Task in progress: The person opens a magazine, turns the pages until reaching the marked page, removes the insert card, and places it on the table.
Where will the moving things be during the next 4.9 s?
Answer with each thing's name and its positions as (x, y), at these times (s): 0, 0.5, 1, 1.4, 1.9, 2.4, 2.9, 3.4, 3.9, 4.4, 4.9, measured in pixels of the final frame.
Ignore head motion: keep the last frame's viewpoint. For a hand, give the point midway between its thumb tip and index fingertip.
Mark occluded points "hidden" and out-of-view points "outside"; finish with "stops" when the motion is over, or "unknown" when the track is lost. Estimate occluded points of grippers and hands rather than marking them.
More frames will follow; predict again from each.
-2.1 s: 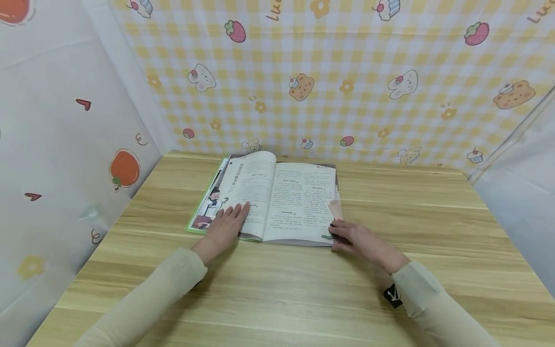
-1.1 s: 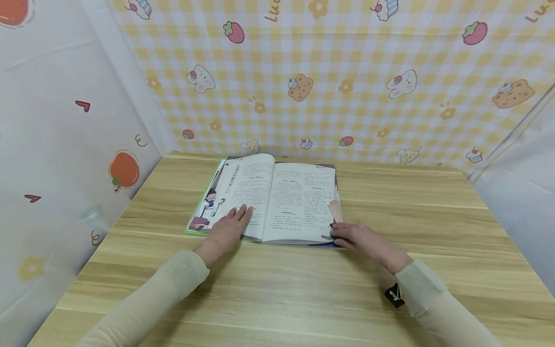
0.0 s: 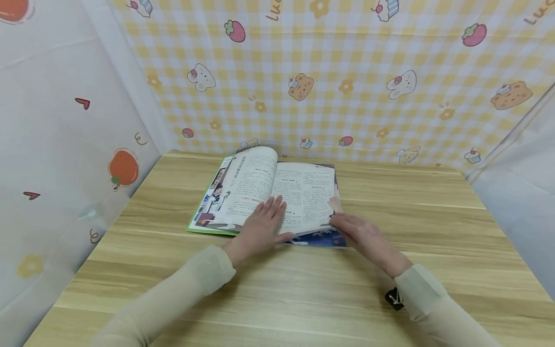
left hand: (286, 219) (310, 220) (299, 210) (277, 200) (245, 196) (231, 200) (241, 200) (242, 211) (244, 218) (258, 208) (311, 224)
right hand: (333, 230) (333, 227) (338, 215) (332, 228) (328, 238) (329, 238) (329, 238) (329, 238) (332, 240) (335, 238) (332, 224)

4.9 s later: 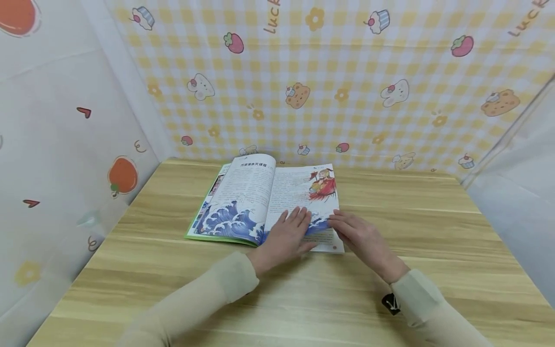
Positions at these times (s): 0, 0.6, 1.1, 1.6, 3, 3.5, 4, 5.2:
left hand: (309, 229) (288, 209) (247, 192) (246, 202) (248, 223) (264, 219) (314, 226) (237, 203)
right hand: (329, 228) (330, 217) (325, 238) (325, 241) (329, 251) (328, 240) (326, 228) (324, 243)

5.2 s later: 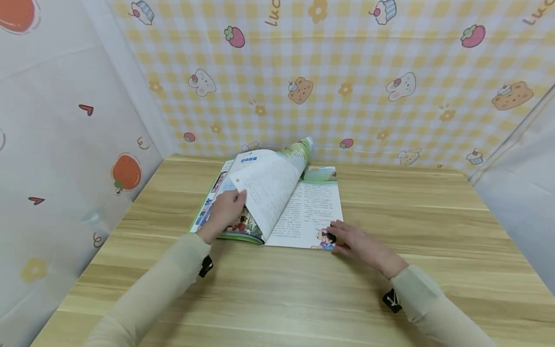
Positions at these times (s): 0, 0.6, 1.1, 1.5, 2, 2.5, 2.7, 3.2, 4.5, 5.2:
left hand: (239, 200) (227, 200) (241, 212) (249, 216) (249, 218) (253, 216) (256, 215) (261, 215) (312, 225) (255, 204)
right hand: (327, 240) (328, 241) (328, 242) (329, 241) (331, 242) (333, 242) (334, 243) (335, 240) (335, 228) (332, 238)

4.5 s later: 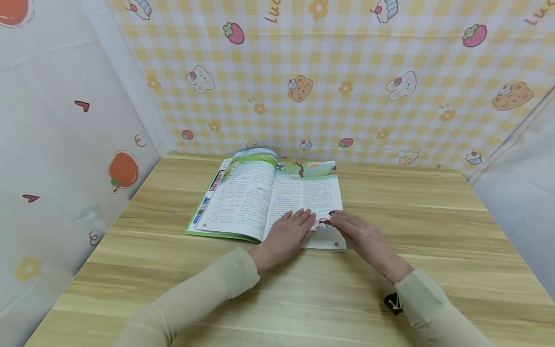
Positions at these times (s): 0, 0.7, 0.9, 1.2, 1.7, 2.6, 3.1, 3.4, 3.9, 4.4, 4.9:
left hand: (311, 225) (253, 203) (239, 202) (231, 203) (233, 199) (237, 213) (235, 218) (239, 218) stops
right hand: (334, 228) (331, 237) stops

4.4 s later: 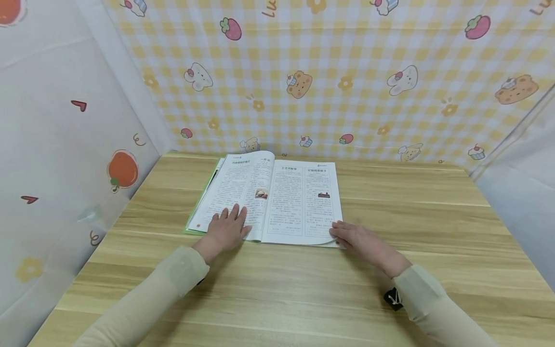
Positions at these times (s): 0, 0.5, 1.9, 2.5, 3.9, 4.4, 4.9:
left hand: (243, 219) (242, 216) (319, 235) (323, 231) (259, 205) (228, 198) (227, 199)

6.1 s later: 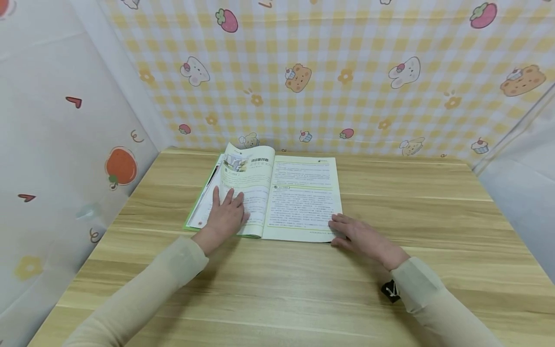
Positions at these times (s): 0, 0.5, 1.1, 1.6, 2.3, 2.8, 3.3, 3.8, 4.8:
left hand: (240, 211) (233, 217) (226, 220) (264, 211) (308, 224) (293, 199) (245, 193) (214, 178) (234, 202)
right hand: (330, 234) (330, 234) (333, 237) (334, 234) (334, 222) (338, 214) (329, 234) stops

